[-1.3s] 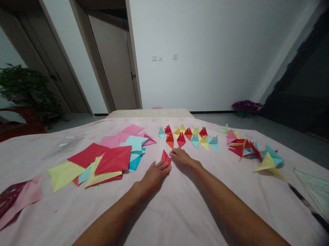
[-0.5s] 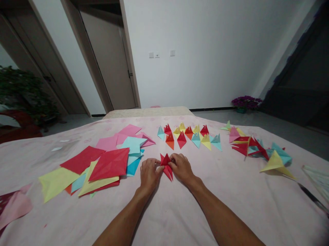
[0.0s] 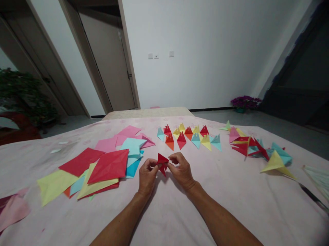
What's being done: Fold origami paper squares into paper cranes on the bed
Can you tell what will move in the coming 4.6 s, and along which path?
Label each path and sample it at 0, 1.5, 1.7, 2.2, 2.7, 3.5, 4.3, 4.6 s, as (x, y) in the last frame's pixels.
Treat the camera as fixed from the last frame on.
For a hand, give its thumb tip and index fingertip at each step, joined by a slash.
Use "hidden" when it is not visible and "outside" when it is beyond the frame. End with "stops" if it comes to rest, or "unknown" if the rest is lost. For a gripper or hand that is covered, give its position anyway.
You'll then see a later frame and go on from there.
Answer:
left hand: (161, 164)/(158, 164) (162, 164)/(159, 165) (162, 165)/(162, 162) (161, 163)/(163, 162) (163, 164)/(164, 161) (162, 163)/(159, 165) (161, 162)/(156, 157) (162, 163)/(161, 162)
right hand: (169, 162)/(170, 160) (167, 162)/(166, 163) (168, 159)/(167, 161) (166, 158)/(166, 160) (166, 157)/(167, 161) (166, 161)/(162, 164) stops

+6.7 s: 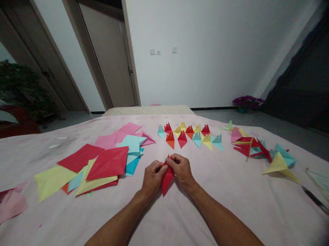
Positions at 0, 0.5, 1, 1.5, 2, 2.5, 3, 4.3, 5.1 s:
red origami paper crane: (167, 178) (166, 177) (161, 171) (161, 172) (160, 173) (161, 176) (161, 173) stops
left hand: (167, 165)/(167, 171) (167, 165)/(166, 170) (159, 159)/(160, 166) (157, 162)/(155, 167) (156, 164)/(156, 157) (158, 169)/(163, 161) (164, 183)/(163, 161) (157, 177)/(160, 169) (156, 176)/(160, 169)
right hand: (166, 159)/(168, 163) (173, 150)/(168, 155) (165, 163)/(163, 154) (164, 165)/(162, 157) (160, 167)/(163, 158) (162, 167)/(167, 158) (164, 180)/(166, 158) (166, 173)/(161, 168) (165, 171)/(161, 168)

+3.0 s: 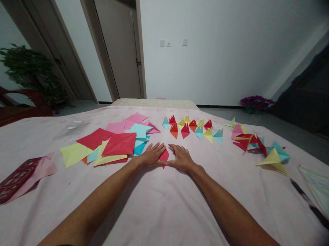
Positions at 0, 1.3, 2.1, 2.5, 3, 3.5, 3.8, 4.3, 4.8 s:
left hand: (166, 164)/(167, 147) (161, 159)/(163, 153) (160, 158)/(164, 153) (159, 157)/(164, 153) (159, 155)/(164, 153) (160, 152)/(162, 153) (161, 151)/(159, 152) (160, 150)/(159, 148) (162, 152)/(166, 146)
right hand: (167, 162)/(169, 145) (169, 156)/(165, 152) (168, 155)/(164, 153) (169, 154)/(165, 153) (169, 154)/(165, 153) (168, 153)/(166, 152) stops

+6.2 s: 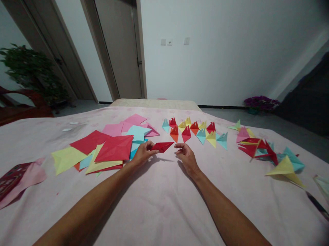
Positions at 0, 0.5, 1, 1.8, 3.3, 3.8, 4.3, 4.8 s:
red origami paper crane: (162, 147) (165, 155) (165, 162) (166, 157) stops
left hand: (159, 150)/(155, 150) (164, 151)/(163, 151) (163, 159)/(162, 161) (162, 159)/(160, 161) (162, 161)/(168, 151) (173, 168)/(169, 151) (173, 172)/(169, 151) (162, 153)/(163, 147)
right hand: (177, 154)/(176, 146) (171, 154)/(167, 152) (171, 159)/(167, 158) (170, 161)/(171, 162) (169, 157)/(168, 153) (169, 156)/(168, 151) (168, 157)/(169, 149) (177, 151)/(173, 149)

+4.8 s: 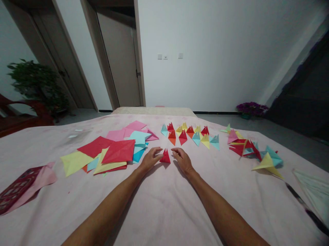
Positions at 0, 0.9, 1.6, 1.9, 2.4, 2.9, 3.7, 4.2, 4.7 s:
left hand: (162, 154)/(162, 149) (165, 170)/(160, 154) (160, 170)/(156, 158) (159, 169)/(156, 158) (158, 168)/(156, 158) (157, 168)/(156, 158) (158, 156)/(160, 154) (160, 152)/(161, 153) (160, 152)/(161, 152)
right hand: (174, 152)/(172, 151) (163, 164)/(166, 154) (167, 165)/(169, 153) (168, 162)/(169, 159) (170, 157)/(169, 156) (163, 154)/(163, 154) (164, 152)/(164, 151) stops

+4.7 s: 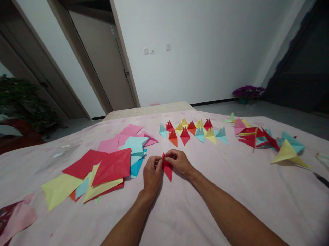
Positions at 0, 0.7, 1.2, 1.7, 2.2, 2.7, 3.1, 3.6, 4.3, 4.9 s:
red origami paper crane: (168, 167) (168, 167) (164, 164) (162, 163) (164, 164) (166, 167) stops
left hand: (161, 160)/(163, 160) (162, 161)/(161, 160) (168, 164)/(162, 164) (162, 165)/(161, 165) (158, 160)/(157, 160) (163, 164)/(160, 157) (164, 166)/(162, 155) (167, 169)/(163, 155) (161, 161)/(163, 161) (161, 160)/(162, 161)
right hand: (165, 159)/(165, 157) (166, 160)/(164, 157) (169, 153)/(164, 150) (168, 160)/(166, 157) (166, 158)/(164, 156) (166, 161)/(166, 160) (167, 165)/(165, 159) (166, 160)/(164, 157) stops

